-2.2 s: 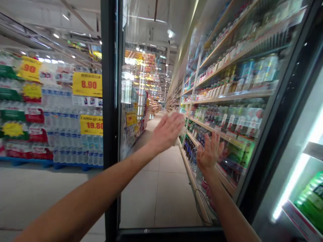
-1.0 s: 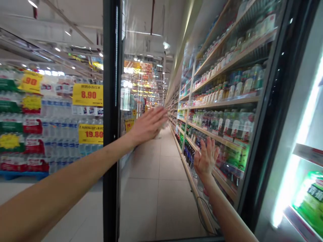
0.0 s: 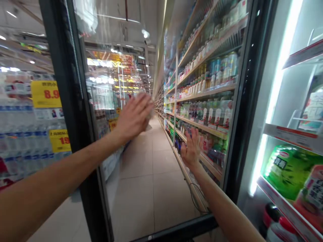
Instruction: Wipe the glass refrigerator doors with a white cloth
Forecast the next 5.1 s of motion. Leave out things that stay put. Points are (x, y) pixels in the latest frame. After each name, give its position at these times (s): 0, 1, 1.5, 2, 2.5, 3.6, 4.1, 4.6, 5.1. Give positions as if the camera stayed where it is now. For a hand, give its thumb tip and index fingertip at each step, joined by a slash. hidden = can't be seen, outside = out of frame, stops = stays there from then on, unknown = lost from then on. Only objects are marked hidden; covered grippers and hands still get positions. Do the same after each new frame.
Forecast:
white cloth: (143, 110) (202, 129) (213, 141) (217, 142) (193, 117) (138, 139) (120, 104) (122, 74) (134, 75)
left hand: (150, 117)/(154, 105) (203, 133)/(208, 128) (218, 141)/(222, 138) (221, 143)/(224, 143) (196, 129)/(201, 123) (135, 147)/(144, 132) (129, 114)/(128, 97) (141, 91)/(139, 75) (146, 88)/(145, 72)
right hand: (184, 143)/(187, 130) (217, 143)/(223, 131) (229, 144)/(236, 133) (240, 144)/(247, 133) (215, 136)/(220, 125) (183, 127)/(187, 114) stops

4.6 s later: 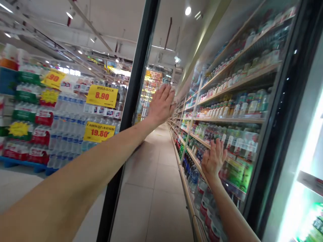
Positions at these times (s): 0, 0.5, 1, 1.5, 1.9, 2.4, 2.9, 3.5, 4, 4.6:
white cloth: (169, 99) (176, 101) (185, 109) (196, 135) (196, 132) (192, 129) (200, 127) (217, 132) (214, 133) (225, 145)
left hand: (179, 114)/(180, 101) (183, 112)/(184, 100) (189, 120)/(193, 109) (196, 138)/(202, 129) (197, 137)/(203, 129) (193, 137)/(199, 122) (166, 132)/(168, 117) (167, 133)/(169, 117) (167, 133)/(169, 118) (167, 136)/(169, 121)
right hand: (206, 151)/(212, 140) (207, 151)/(212, 140) (206, 151)/(212, 140) (206, 151)/(212, 141) (207, 152)/(212, 141) (201, 149)/(207, 136) (194, 133)/(194, 121) (211, 137)/(213, 126) (208, 139)/(210, 128) (218, 148)/(222, 138)

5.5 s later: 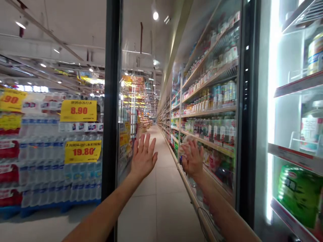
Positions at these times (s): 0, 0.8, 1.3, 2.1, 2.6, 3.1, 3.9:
white cloth: (188, 151) (213, 146) (211, 153) (220, 163) (226, 166) (224, 167) (214, 168)
left hand: (157, 153)/(155, 139) (160, 162)/(161, 151) (163, 167)/(166, 155) (172, 178)/(177, 167) (174, 181)/(180, 171) (174, 183)/(180, 172) (176, 186)/(180, 175)
right hand: (187, 155)/(186, 145) (204, 151)/(210, 141) (204, 158)/(208, 148) (211, 169)/(214, 159) (217, 168)/(222, 159) (214, 170)/(219, 160) (206, 174)/(209, 164)

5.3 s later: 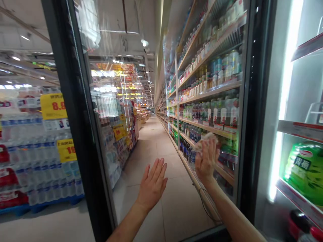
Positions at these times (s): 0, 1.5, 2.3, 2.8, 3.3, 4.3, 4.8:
white cloth: (206, 146) (191, 148) (196, 158) (213, 159) (217, 166) (154, 148) (115, 175)
left hand: (165, 176)/(166, 163) (151, 172)/(153, 161) (152, 172)/(154, 160) (161, 177)/(164, 166) (157, 182)/(162, 172) (118, 198)/(114, 185) (99, 199)/(89, 185)
right hand: (197, 156)/(200, 144) (187, 154)/(187, 142) (194, 164)/(193, 152) (205, 167)/(207, 156) (205, 173)/(210, 162) (152, 169)/(145, 158) (119, 191)/(107, 184)

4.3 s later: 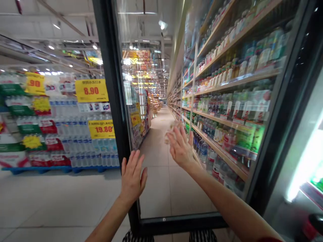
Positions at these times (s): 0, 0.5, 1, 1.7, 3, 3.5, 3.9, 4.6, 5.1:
white cloth: (175, 133) (142, 151) (149, 155) (221, 118) (254, 126) (215, 119) (245, 113) (181, 120) (189, 111)
left hand: (144, 169)/(144, 157) (131, 167)/(125, 154) unknown
right hand: (171, 151)/(167, 141) (145, 163)/(136, 156) (153, 160)/(144, 154) (208, 130)/(211, 117) (236, 130)/(247, 119) (207, 129)/(210, 116) (228, 119)/(239, 106) (187, 127)/(182, 115) (193, 119)/(191, 105)

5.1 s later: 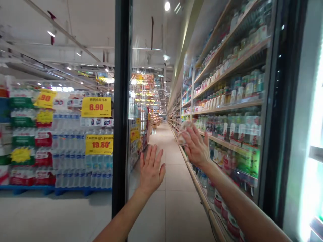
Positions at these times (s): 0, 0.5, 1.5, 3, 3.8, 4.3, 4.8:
white cloth: (186, 133) (188, 130) (167, 117) (192, 119) (227, 122) (245, 148) (226, 155)
left hand: (163, 163)/(163, 150) (167, 160)/(169, 147) (171, 120)/(170, 109) (195, 122)/(198, 111) (232, 129)/(235, 118) (247, 153)/(253, 148) (225, 154)/(232, 149)
right hand: (190, 141)/(188, 129) (183, 142)/(188, 127) (207, 137)/(214, 125) (212, 139)/(216, 127) (251, 144)/(257, 131) (267, 150)/(274, 137) (253, 142)/(256, 129)

